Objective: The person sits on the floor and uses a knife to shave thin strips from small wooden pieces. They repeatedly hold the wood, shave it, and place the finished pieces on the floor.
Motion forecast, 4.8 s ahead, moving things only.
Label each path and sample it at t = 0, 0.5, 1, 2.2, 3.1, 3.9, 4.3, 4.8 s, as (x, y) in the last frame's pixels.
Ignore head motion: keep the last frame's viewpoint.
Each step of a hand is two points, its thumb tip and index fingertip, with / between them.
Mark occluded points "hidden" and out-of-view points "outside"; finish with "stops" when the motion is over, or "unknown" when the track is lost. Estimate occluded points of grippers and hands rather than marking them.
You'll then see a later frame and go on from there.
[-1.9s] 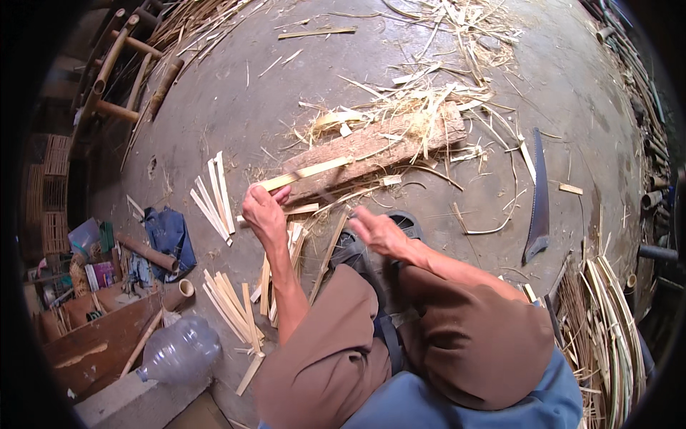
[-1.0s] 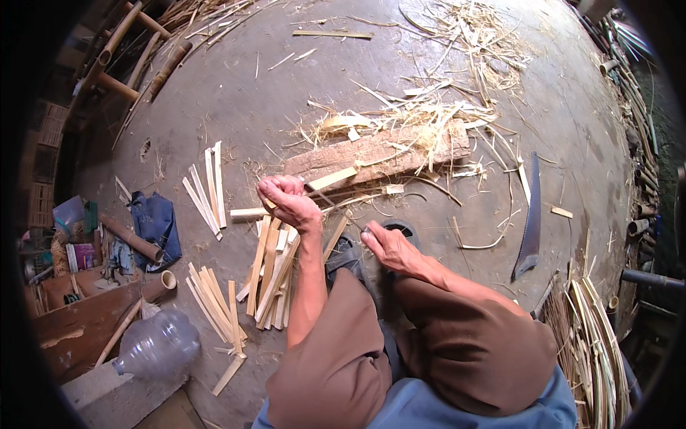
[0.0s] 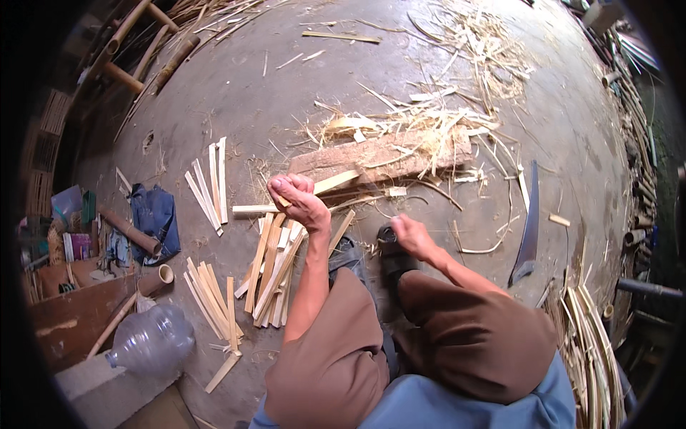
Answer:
long knife with wooden handle: (375, 209) (382, 192) (380, 190) (315, 206) (403, 158) (374, 142) (369, 151) (364, 159)
thin yellowish bamboo strip: (322, 186) (260, 242) (259, 255) hidden hidden hidden hidden hidden
flat bamboo strip: (263, 209) (263, 209) (263, 209) (297, 183) (327, 222) (329, 156) (346, 154) (362, 161)
left hand: (270, 183)/(285, 191) (258, 229)/(262, 222) (253, 275)/(250, 275) (275, 183)/(283, 181) (328, 229)/(333, 209) (310, 147)/(331, 146) (339, 153)/(351, 171) (344, 154)/(359, 167)
right hand: (387, 223)/(392, 227) (402, 216)/(407, 222) (402, 216)/(407, 218) (351, 231)/(358, 232) (403, 172)/(403, 170) (390, 179)/(383, 153) (396, 182)/(386, 166) (390, 192)/(380, 173)

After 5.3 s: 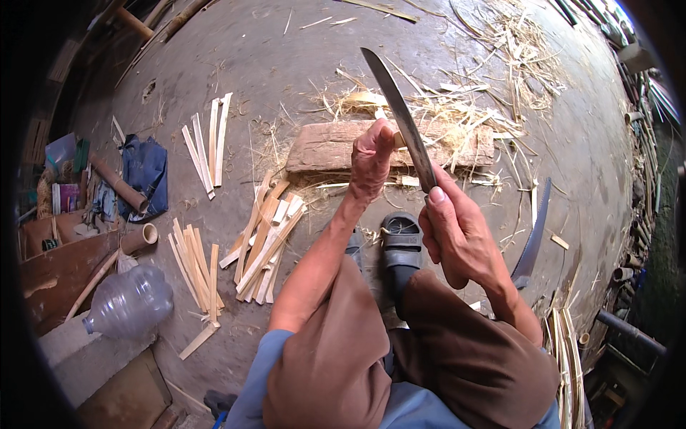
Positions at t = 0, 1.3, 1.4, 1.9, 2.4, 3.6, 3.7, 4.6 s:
long knife with wooden handle: (413, 143) (390, 122) (389, 121) (408, 134) (397, 141) (369, 154) (372, 154) (380, 150)
flat bamboo strip: (398, 140) (390, 133) (389, 130) (412, 125) (401, 143) (353, 112) (361, 107) (363, 105)
left hand: (383, 128)/(397, 142) (404, 109)/(364, 150) (410, 114)/(372, 151) (421, 120)/(398, 146) (392, 138)/(378, 160) (398, 111)/(382, 97) (403, 107)/(390, 104) (389, 85)/(375, 104)
right hand: (435, 193)/(422, 163) (403, 187)/(408, 149) (400, 191)/(408, 153) (421, 191)/(415, 183) (412, 189)/(409, 187) (380, 184)/(380, 180) (381, 181)/(382, 177) (403, 165)/(404, 172)

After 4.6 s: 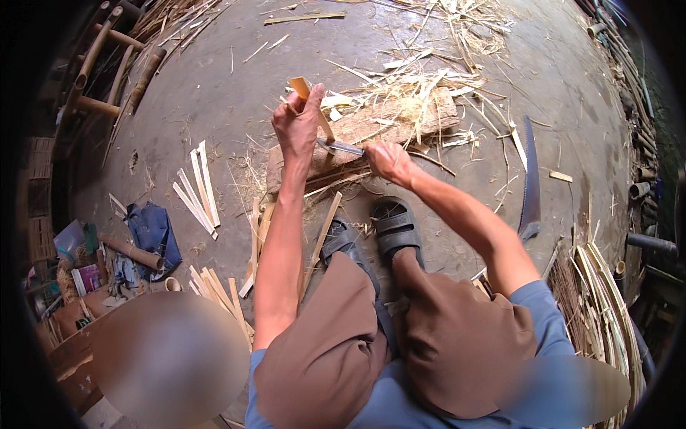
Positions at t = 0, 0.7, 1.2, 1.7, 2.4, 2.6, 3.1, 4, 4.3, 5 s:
long knife with wooden handle: (345, 148) (344, 175) (350, 170) (349, 171) (345, 147) (353, 165) (411, 85) (386, 95) (357, 95) (375, 93)
flat bamboo strip: (302, 116) (285, 178) (273, 169) (272, 154) (278, 150) (308, 149) (326, 174) (339, 181) (351, 185) (358, 197)
thin pale bamboo sliver: (313, 109) (350, 92) stops
left hand: (317, 89)/(313, 111) (252, 178)/(275, 178) (227, 167)/(236, 156) (238, 148)/(255, 145) (312, 156)/(316, 153) (317, 176)/(317, 164) (326, 228)/(332, 204) (328, 211)/(337, 201) (349, 220)/(358, 236) (351, 181)/(356, 187)
right hand: (371, 154)/(375, 160) (353, 199)/(365, 203) (372, 191)/(381, 205) (366, 195)/(376, 204) (356, 188)/(367, 183) (379, 188)/(385, 181) (412, 121)/(415, 127) (378, 125)/(379, 135) (351, 139)/(357, 148) (361, 138)/(360, 147)

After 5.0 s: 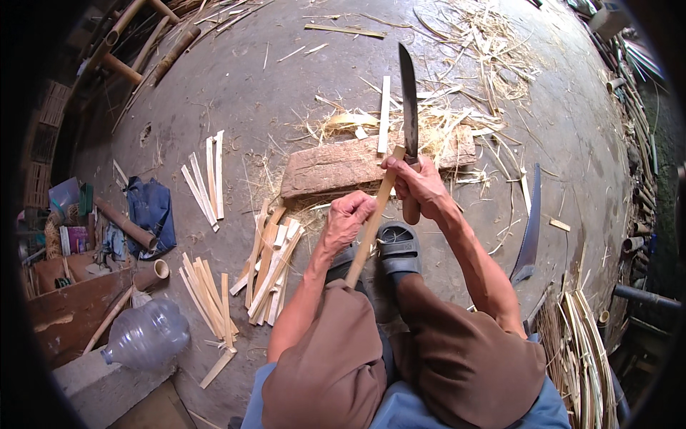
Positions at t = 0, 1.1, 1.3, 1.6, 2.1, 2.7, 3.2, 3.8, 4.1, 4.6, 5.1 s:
long knife with wooden handle: (411, 120) (372, 123) (402, 142) (404, 165) (374, 139) (385, 166) (415, 144) (414, 182) (412, 187) (395, 185) (331, 208)
flat bamboo strip: (375, 217) (291, 216) (310, 194) (324, 171) (320, 172) (303, 218) (207, 286) hidden hidden hidden hidden
thin pale bamboo sliver: (384, 114) (361, 107) (364, 128) (338, 160) (319, 165) (300, 214) (205, 284) hidden hidden hidden hidden
wide pale bamboo slat: (219, 175) (219, 175) (219, 175) (219, 175) (219, 175) (219, 175) (219, 175) (219, 175) (221, 172) (290, 204) (334, 182)
left hand: (371, 199)/(373, 206) (303, 212)/(307, 211) (320, 189)/(326, 188) (327, 160)/(334, 155) (323, 195)/(326, 192) (301, 239)/(296, 233) (225, 282)/(213, 280) (224, 212)/(215, 210) (224, 218)/(218, 216) (245, 218)/(249, 219) (292, 184)/(304, 194)
right hand: (389, 160)/(385, 169) (388, 154)/(393, 152) (398, 167)/(401, 172) (396, 210)/(398, 214) (368, 187)/(376, 179) (379, 169)/(382, 175) (413, 179)/(422, 190) (423, 211)/(429, 217) (420, 216)/(426, 218) (408, 217)/(412, 214) (357, 237)/(361, 224)

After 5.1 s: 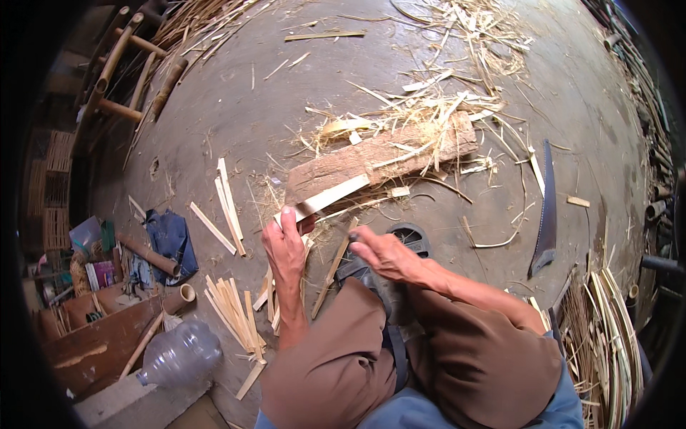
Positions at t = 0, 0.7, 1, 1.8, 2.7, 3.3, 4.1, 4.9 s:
long knife with wooden handle: (330, 222) (324, 221) (380, 213) (348, 186) (438, 96) (338, 233) (410, 136) (349, 197)
wide pale bamboo slat: (323, 199) (326, 197) (317, 204) (315, 200) (332, 259) (318, 225) (278, 191) (305, 193)
left hand: (285, 206)/(301, 212) (281, 208)/(288, 207) (278, 212)/(290, 210) (324, 200)/(322, 184) (337, 268)/(334, 244) (332, 245)/(333, 246) (308, 210)/(303, 200) (270, 206)/(289, 212)
right hand: (359, 247)/(362, 233) (356, 251)/(362, 245) (402, 229)/(411, 226) (397, 200)/(392, 190) (451, 141)/(448, 143) (385, 219)/(385, 218) (428, 169)/(433, 171) (359, 228)/(367, 221)

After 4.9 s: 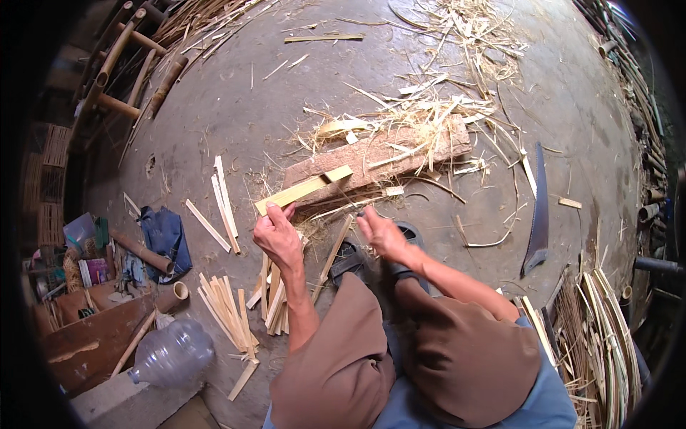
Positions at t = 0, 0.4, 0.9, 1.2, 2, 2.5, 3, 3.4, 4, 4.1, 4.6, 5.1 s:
long knife with wooden handle: (345, 196) (357, 190) (349, 194) (368, 191) (335, 170) (405, 118) (413, 117) (363, 152) (362, 161) stops
wide pale bamboo slat: (303, 189) (301, 186) (304, 188) (303, 189) (321, 199) (323, 222) (292, 157) (309, 151) (346, 156) (347, 156) (346, 153) (351, 152)
left hand: (268, 202)/(286, 209) (270, 199)/(282, 204) (273, 199)/(282, 208) (273, 197)/(282, 201) (306, 191)/(318, 175) (314, 210)/(331, 210) (299, 150)/(302, 137) (293, 156)/(324, 147) (332, 153)/(354, 157) (333, 153)/(356, 150) (334, 151)/(351, 161) (339, 150)/(359, 148)
right hand: (354, 226)/(361, 220) (370, 216)/(377, 213) (355, 222)/(365, 219) (383, 215)/(393, 214) (332, 224)/(335, 197) (395, 163)/(395, 176) (418, 166)/(424, 131) (394, 202)/(384, 178) (400, 214)/(389, 188) (399, 214)/(387, 188) (399, 212)/(386, 187) (394, 222)/(387, 187)

